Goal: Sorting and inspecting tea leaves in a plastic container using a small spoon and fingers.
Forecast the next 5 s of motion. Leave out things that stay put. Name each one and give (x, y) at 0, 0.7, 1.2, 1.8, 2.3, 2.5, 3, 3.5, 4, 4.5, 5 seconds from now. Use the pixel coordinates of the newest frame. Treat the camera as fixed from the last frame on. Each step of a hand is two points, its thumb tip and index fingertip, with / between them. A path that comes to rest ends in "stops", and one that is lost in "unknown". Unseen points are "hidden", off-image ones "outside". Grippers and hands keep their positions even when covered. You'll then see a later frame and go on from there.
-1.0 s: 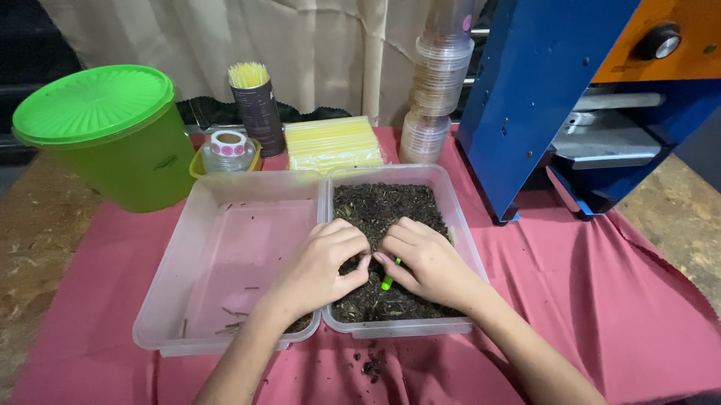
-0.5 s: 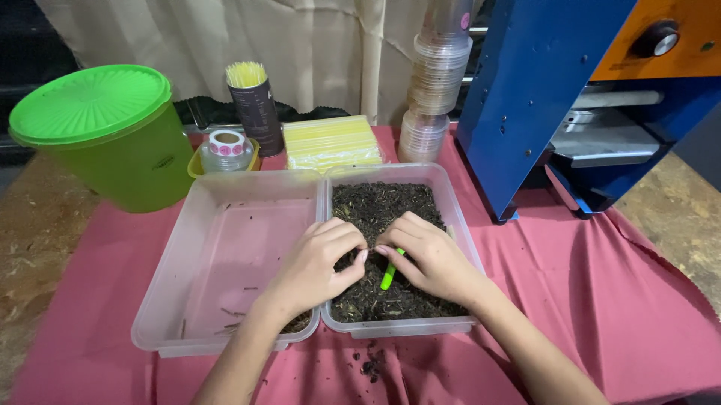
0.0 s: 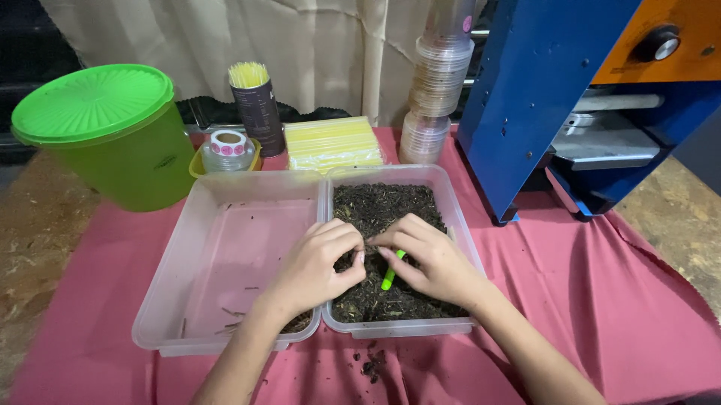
small green plastic spoon: (393, 268) (394, 271) (402, 231) (437, 222) (435, 195) (435, 195) (419, 231) (404, 227) (381, 287) (384, 270) (425, 206)
left hand: (359, 253)/(355, 261) (329, 265)/(311, 268) (293, 277)/(281, 277) (309, 282)/(301, 298) (312, 245)/(314, 257) (315, 245)/(322, 248) (318, 249)/(325, 249) (317, 253)/(325, 255) (319, 249)/(326, 246) (318, 252)/(327, 245) (317, 247)/(327, 239)
right hand: (379, 251)/(373, 248) (413, 266)/(392, 259) (407, 238)/(406, 230) (442, 207)/(447, 201) (443, 208)/(447, 200) (444, 200)/(452, 206) (421, 236)/(423, 232) (406, 230)/(399, 230) (383, 283)/(379, 290) (382, 269)/(377, 264) (428, 217)/(419, 202)

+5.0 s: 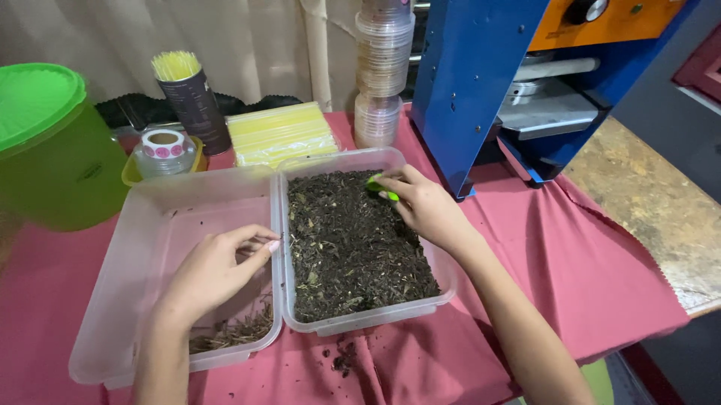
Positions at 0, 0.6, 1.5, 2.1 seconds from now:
small green plastic spoon: (381, 188) (387, 194) (398, 216) (369, 189)
right hand: (385, 199)/(374, 185) (391, 187)/(388, 189) (401, 180)/(397, 204) (381, 196)/(370, 188)

